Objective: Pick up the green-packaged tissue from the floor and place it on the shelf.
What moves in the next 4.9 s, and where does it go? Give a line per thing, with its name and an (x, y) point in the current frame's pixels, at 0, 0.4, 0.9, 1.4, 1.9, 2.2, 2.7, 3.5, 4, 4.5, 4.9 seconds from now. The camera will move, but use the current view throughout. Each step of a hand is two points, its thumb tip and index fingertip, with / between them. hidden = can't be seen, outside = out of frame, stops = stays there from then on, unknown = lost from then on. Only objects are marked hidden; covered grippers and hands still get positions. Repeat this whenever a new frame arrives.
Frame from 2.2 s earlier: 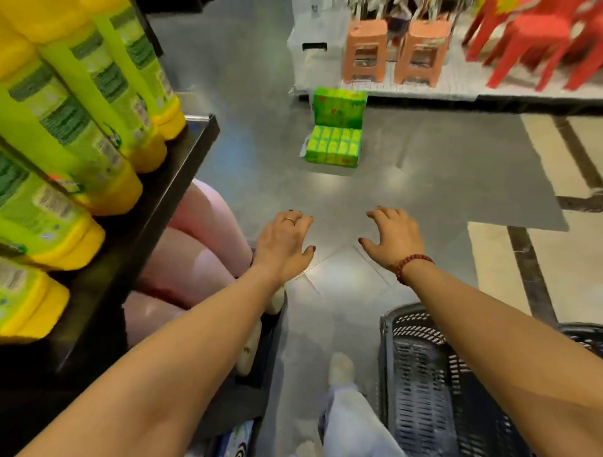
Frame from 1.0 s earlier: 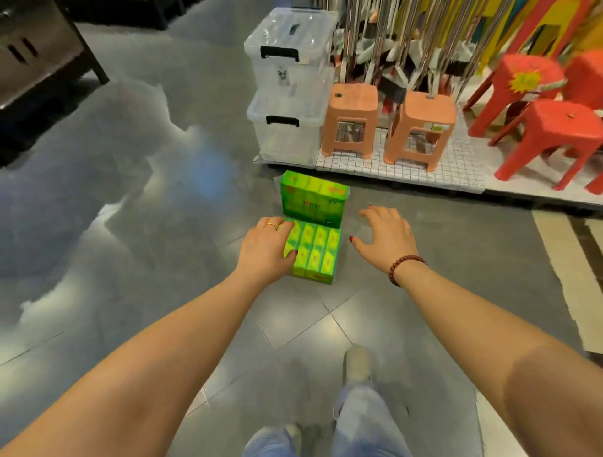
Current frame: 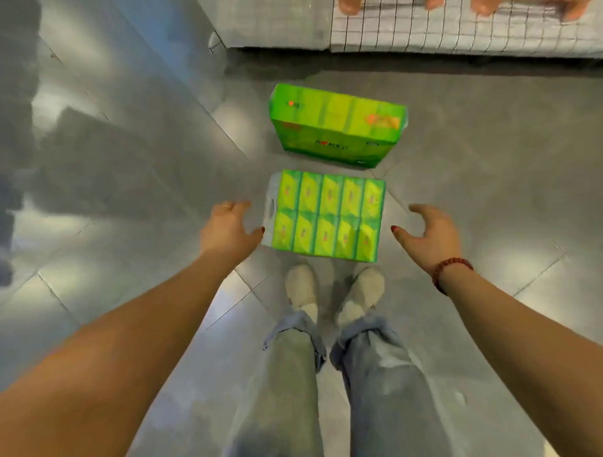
green tissue multipack: (327, 216) (327, 216) (329, 214) (338, 221) (388, 240) (490, 239) outside hidden hidden hidden outside
left hand: (260, 226)/(244, 200) (287, 214)/(267, 201) (294, 208)/(286, 204) (304, 212)/(298, 210) (335, 215)/(325, 207) (407, 178)/(384, 162) unknown
right hand: (393, 228)/(410, 209) (365, 217)/(385, 208) (363, 216)/(366, 216) (376, 223)/(380, 224) (462, 254)/(454, 255) outside unknown

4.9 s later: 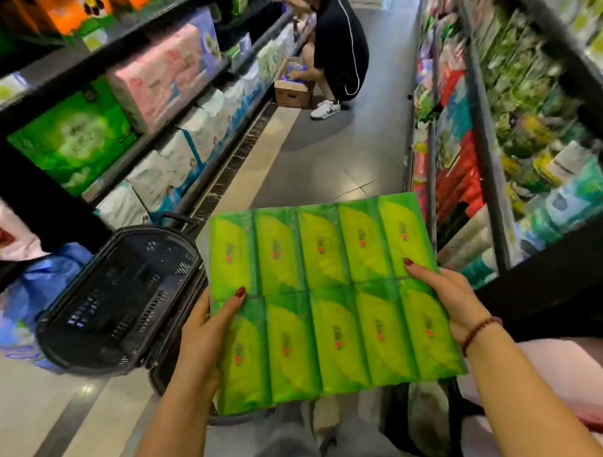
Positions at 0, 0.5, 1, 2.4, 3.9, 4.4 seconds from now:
green tissue multipack: (329, 294) (331, 175) (324, 106) outside outside outside
left hand: (243, 295)/(236, 278) (268, 179)/(259, 177) (276, 111)/(260, 118) (78, 0)/outside outside outside
right hand: (404, 268)/(396, 270) (384, 159)/(379, 170) (360, 92)/(356, 106) outside outside (36, 4)/outside

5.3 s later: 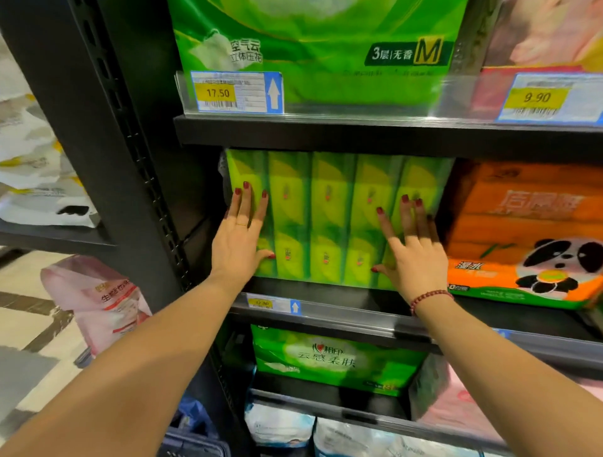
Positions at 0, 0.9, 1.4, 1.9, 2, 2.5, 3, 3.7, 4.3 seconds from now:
green tissue multipack: (330, 219) (329, 209) (340, 208) (340, 208) (340, 208) hidden hidden hidden hidden
left hand: (277, 255)/(259, 192) (279, 234)/(273, 185) (277, 279)/(267, 246) outside outside unknown
right hand: (368, 271)/(382, 214) (376, 247)/(378, 199) (367, 273)/(368, 237) outside outside unknown

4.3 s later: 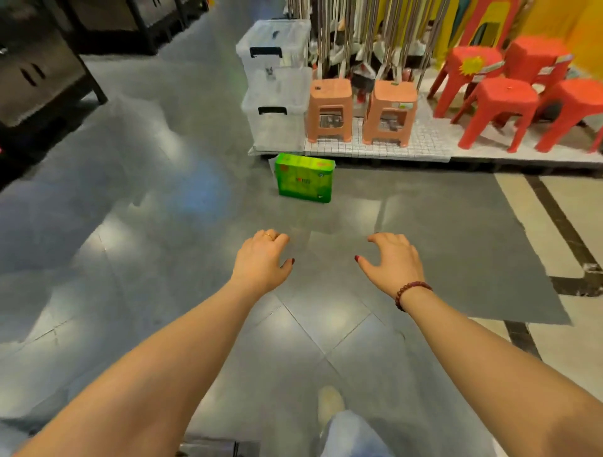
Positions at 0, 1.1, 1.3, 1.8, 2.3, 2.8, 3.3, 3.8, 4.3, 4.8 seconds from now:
green tissue multipack: (304, 177) (304, 177) (304, 177) (304, 177) (307, 175) (302, 178) (304, 179) (299, 154) (298, 110) (347, 99)
left hand: (292, 257)/(285, 237) (271, 118)/(268, 113) (276, 128)/(272, 123) (285, 178)/(278, 171) (286, 179)/(282, 173) (284, 173)/(282, 172) (285, 174)/(283, 171) (280, 145)/(279, 148) (275, 90)/(278, 102) (330, 74)/(335, 80)
right hand: (359, 253)/(367, 236) (317, 122)/(324, 118) (317, 130)/(324, 128) (312, 181)/(324, 179) (318, 185)/(327, 180) (316, 176)/(325, 179) (322, 180)/(325, 182) (323, 157)/(326, 164) (330, 113)/(336, 126) (380, 104)/(387, 126)

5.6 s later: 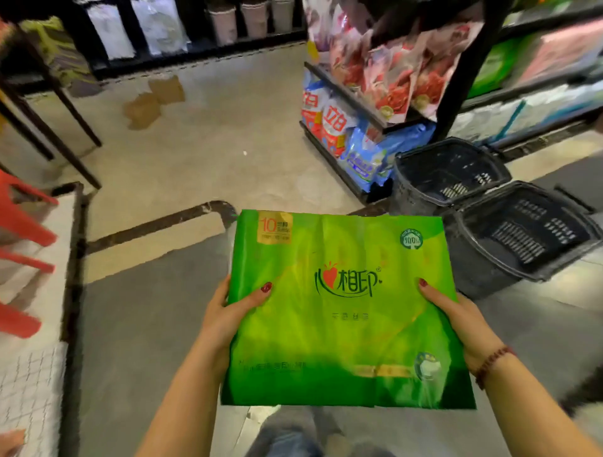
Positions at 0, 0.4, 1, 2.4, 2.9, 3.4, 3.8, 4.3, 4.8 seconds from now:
green tissue multipack: (345, 309) (434, 278) outside outside outside outside outside outside outside
left hand: (267, 293)/(253, 274) (376, 233)/(364, 217) (559, 222)/(530, 211) outside outside outside outside outside outside
right hand: (419, 289)/(412, 283) (525, 316)/(516, 318) outside outside outside outside outside outside outside

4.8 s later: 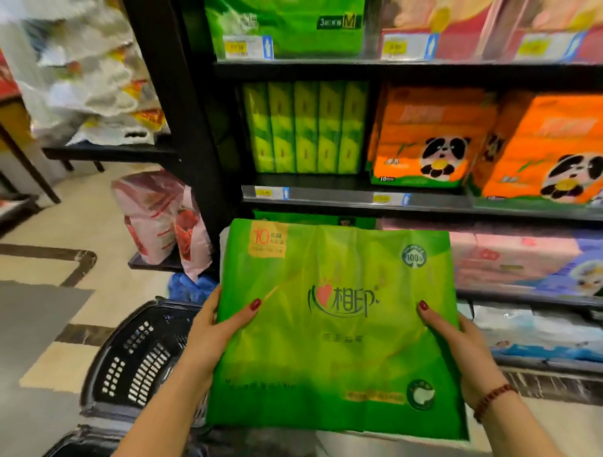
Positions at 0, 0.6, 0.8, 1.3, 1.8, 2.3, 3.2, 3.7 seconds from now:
green tissue multipack: (337, 325) (340, 147) (338, 131) (329, 122) (319, 141) (317, 146) (308, 142) (307, 139)
left hand: (253, 313)/(238, 282) (265, 155)/(238, 138) (261, 139)/(241, 124) (261, 145)/(252, 129) (258, 165)/(253, 149) (268, 152)/(250, 133) (272, 169)/(259, 128) (270, 168)/(259, 130)
right hand: (421, 315)/(419, 308) (410, 145)/(416, 129) (400, 131)/(409, 116) (385, 135)/(404, 115) (362, 158)/(380, 136) (358, 152)/(373, 141) (333, 169)/(354, 132) (332, 166)/(352, 142)

